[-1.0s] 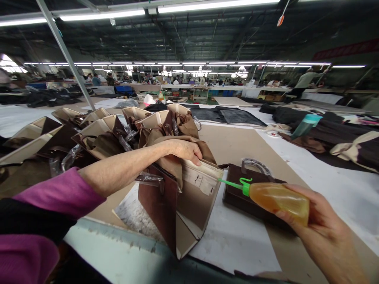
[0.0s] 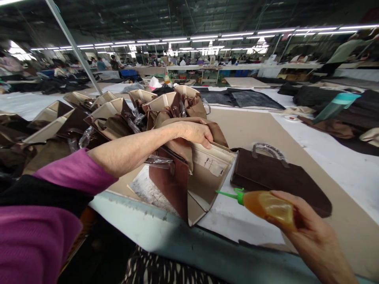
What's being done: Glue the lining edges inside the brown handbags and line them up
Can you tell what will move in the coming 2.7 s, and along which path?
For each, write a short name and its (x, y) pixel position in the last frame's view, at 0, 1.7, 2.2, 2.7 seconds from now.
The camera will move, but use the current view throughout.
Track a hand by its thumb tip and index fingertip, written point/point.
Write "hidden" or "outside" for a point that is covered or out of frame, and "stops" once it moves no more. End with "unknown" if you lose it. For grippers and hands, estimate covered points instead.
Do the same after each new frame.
amber glue bottle with green nozzle: (266, 207) (239, 198) (238, 207) (237, 216)
brown handbag with tan lining: (188, 174) hidden hidden (164, 200)
right hand: (269, 211)/(270, 195) (239, 202)/(243, 190) (238, 207)/(240, 198) (238, 215)/(238, 205)

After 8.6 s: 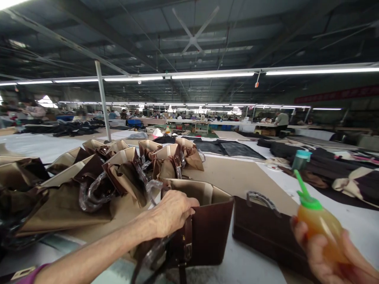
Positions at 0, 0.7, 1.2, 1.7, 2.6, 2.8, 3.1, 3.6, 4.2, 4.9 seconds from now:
amber glue bottle with green nozzle: (320, 227) (226, 182) (231, 177) (236, 172) (240, 185) (256, 191) (270, 204) (259, 205) (260, 216) (260, 228)
brown handbag with tan lining: (195, 225) (191, 229) (195, 230) (198, 230) (201, 220) (191, 212) (172, 232) (177, 240) (178, 243) (180, 247)
left hand: (192, 211)/(190, 218) (182, 202)/(179, 204) (177, 206)/(171, 183) (187, 195)/(176, 189) (182, 178)/(184, 174) (190, 170)/(192, 168) (197, 188)/(198, 185) (201, 199)/(204, 197) (203, 201)/(205, 200) (204, 203)/(207, 203)
right hand: (343, 223)/(318, 209) (232, 180)/(222, 172) unknown

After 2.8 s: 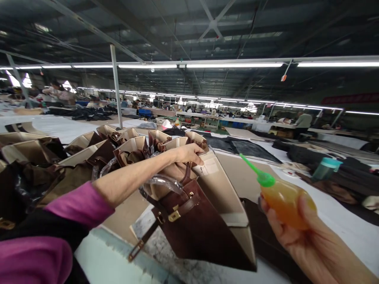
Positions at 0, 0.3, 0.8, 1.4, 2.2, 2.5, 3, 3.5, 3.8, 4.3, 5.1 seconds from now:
amber glue bottle with green nozzle: (284, 202) (302, 221) (286, 218) (284, 230) (283, 244) (279, 271) outside (271, 267) (253, 252) (243, 252) (240, 263)
brown handbag with tan lining: (201, 211) (180, 230) (184, 237) (184, 240) (186, 245) (188, 241) (189, 241) (190, 200) (184, 210) (177, 220) (168, 233)
left hand: (203, 167)/(205, 165) (209, 187)/(211, 184) (212, 199)/(214, 197) (214, 201)/(216, 200) (214, 203)/(217, 203) (215, 204)/(217, 205) (215, 205)/(218, 205) (208, 184)/(212, 188) (193, 210)/(204, 207) (191, 223)/(202, 218) (181, 238)/(191, 236)
right hand: (294, 193)/(284, 186) (302, 223)/(302, 203) (285, 229)/(291, 206) (288, 240)/(287, 218) (290, 258)/(285, 233) (289, 279)/(279, 258) outside (273, 267)/(273, 253) (250, 254)/(256, 242) (241, 253)/(245, 242) (239, 261)/(242, 253)

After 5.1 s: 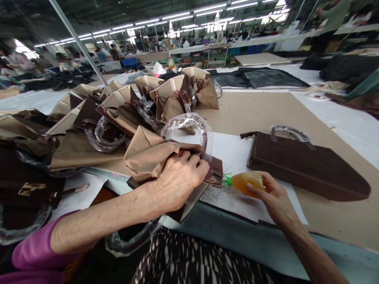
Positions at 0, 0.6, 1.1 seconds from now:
amber glue bottle with green nozzle: (246, 183) (246, 189) (243, 201)
left hand: (186, 175)/(197, 173) (189, 176)/(197, 174) (193, 172)/(199, 172)
right hand: (246, 182)/(249, 176) (247, 185)/(246, 180) (242, 198)/(242, 190)

